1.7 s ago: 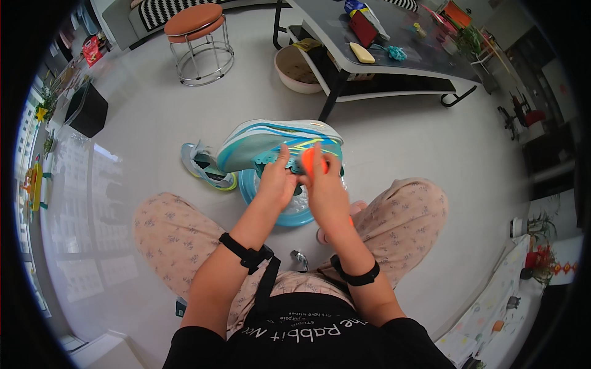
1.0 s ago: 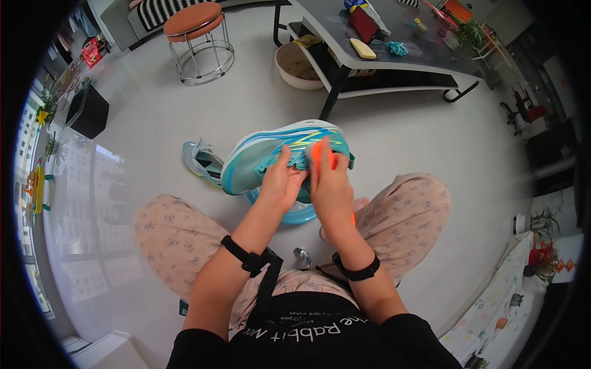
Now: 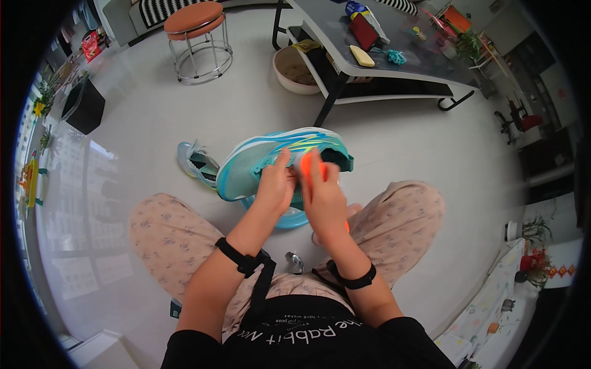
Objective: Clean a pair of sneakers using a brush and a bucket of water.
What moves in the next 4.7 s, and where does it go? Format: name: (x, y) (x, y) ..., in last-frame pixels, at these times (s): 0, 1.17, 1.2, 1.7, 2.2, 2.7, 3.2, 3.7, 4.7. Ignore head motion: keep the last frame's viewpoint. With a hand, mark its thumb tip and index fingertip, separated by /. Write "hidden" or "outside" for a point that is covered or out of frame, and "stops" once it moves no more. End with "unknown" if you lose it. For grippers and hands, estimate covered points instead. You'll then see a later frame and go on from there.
turquoise sneaker: (280, 161) (272, 146) (273, 146) (262, 145) (269, 148) (273, 152) (270, 148) (269, 138) (267, 142)
orange scrub brush: (316, 175) (338, 148) (342, 148) (320, 149) (349, 147) (336, 140) (334, 148) (351, 154) (333, 158)
left hand: (285, 148)/(300, 149) (302, 162)/(297, 157) (303, 162)/(298, 157) (300, 160)/(295, 150) (302, 166)/(300, 151) (308, 169)/(306, 160) (304, 165)/(300, 159) (294, 153)/(292, 148) (300, 162)/(297, 155)
right hand: (309, 174)/(320, 148) (324, 150)/(337, 125) (327, 148)/(341, 124) (307, 146)/(316, 116) (324, 148)/(314, 115) (318, 147)/(303, 125) (322, 153)/(309, 128) (337, 158)/(331, 128) (324, 162)/(314, 133)

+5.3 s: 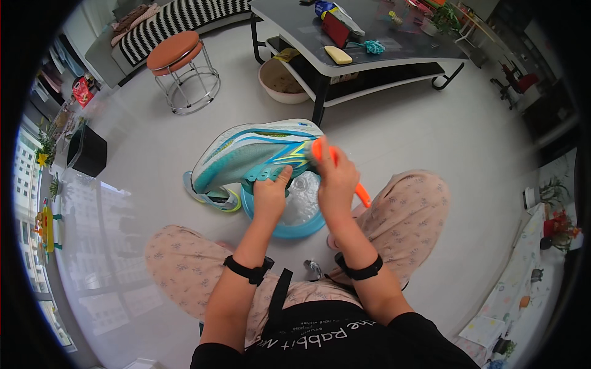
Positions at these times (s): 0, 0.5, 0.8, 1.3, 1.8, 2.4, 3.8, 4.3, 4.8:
turquoise sneaker: (259, 157) (262, 161) (267, 163) (267, 166) (266, 164) (272, 164) (264, 171) (264, 167) (258, 160)
orange scrub brush: (334, 165) (324, 173) (327, 168) (324, 170) (340, 160) (315, 180) (333, 167) (330, 171) (338, 156)
left hand: (288, 167)/(287, 166) (280, 161)/(288, 163) (261, 158)/(279, 154) (267, 158)/(281, 154) (273, 158)/(289, 153) (267, 159)/(283, 155) (284, 166)/(295, 169) (290, 171)/(295, 180) (266, 161)/(275, 160)
right hand: (324, 172)/(320, 140) (318, 175)/(309, 147) (318, 171)/(306, 144) (313, 171)/(300, 148) (327, 165)/(319, 137) (304, 180)/(291, 154) (321, 171)/(312, 141) (327, 175)/(309, 145) (334, 165)/(318, 135)

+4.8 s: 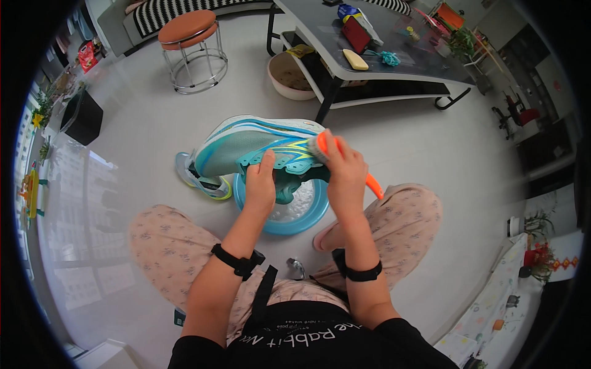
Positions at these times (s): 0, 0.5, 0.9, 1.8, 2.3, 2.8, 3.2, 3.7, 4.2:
turquoise sneaker: (261, 150) (254, 147) (258, 149) (254, 149) (251, 144) (292, 154) (291, 168) (275, 163) (267, 162)
orange scrub brush: (344, 159) (337, 157) (335, 161) (348, 154) (345, 150) (346, 163) (325, 169) (286, 169) (297, 170)
left hand: (270, 153)/(279, 153) (246, 148)/(258, 138) (262, 150)/(276, 144) (255, 148)/(268, 140) (248, 144)/(263, 135) (259, 147)/(279, 139) (271, 151)/(289, 151) (258, 150)/(277, 146) (255, 149)/(267, 144)
right hand: (338, 168)/(328, 135) (334, 166)/(340, 134) (330, 168)/(320, 138) (340, 160)/(334, 132) (342, 156)/(343, 125) (347, 147)/(344, 129) (311, 162)/(321, 151) (289, 180)/(294, 153) (295, 175)/(291, 152)

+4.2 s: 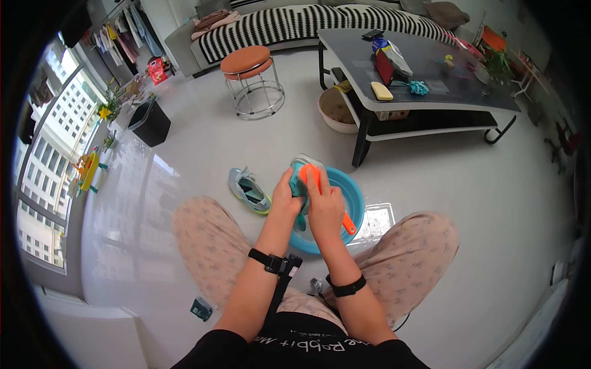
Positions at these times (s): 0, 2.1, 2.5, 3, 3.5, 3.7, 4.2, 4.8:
turquoise sneaker: (299, 181) (290, 191) (288, 182) (292, 170) (295, 178) (297, 180) (294, 179) (291, 182)
orange scrub brush: (319, 188) (318, 181) (327, 179) (334, 173) (342, 180) (340, 176) (334, 181) (337, 188)
left hand: (289, 168)/(301, 166) (271, 174)/(281, 173) (276, 169)/(284, 169) (290, 161)/(295, 161) (290, 168)/(298, 167) (290, 168)/(300, 168) (285, 166)/(297, 166) (290, 169)/(298, 170)
right hand: (318, 193)/(314, 171) (318, 189)/(315, 169) (327, 187)/(322, 165) (331, 184)/(328, 157) (340, 188)/(329, 165) (337, 184)/(328, 161) (331, 190)/(324, 167) (336, 196)/(323, 173)

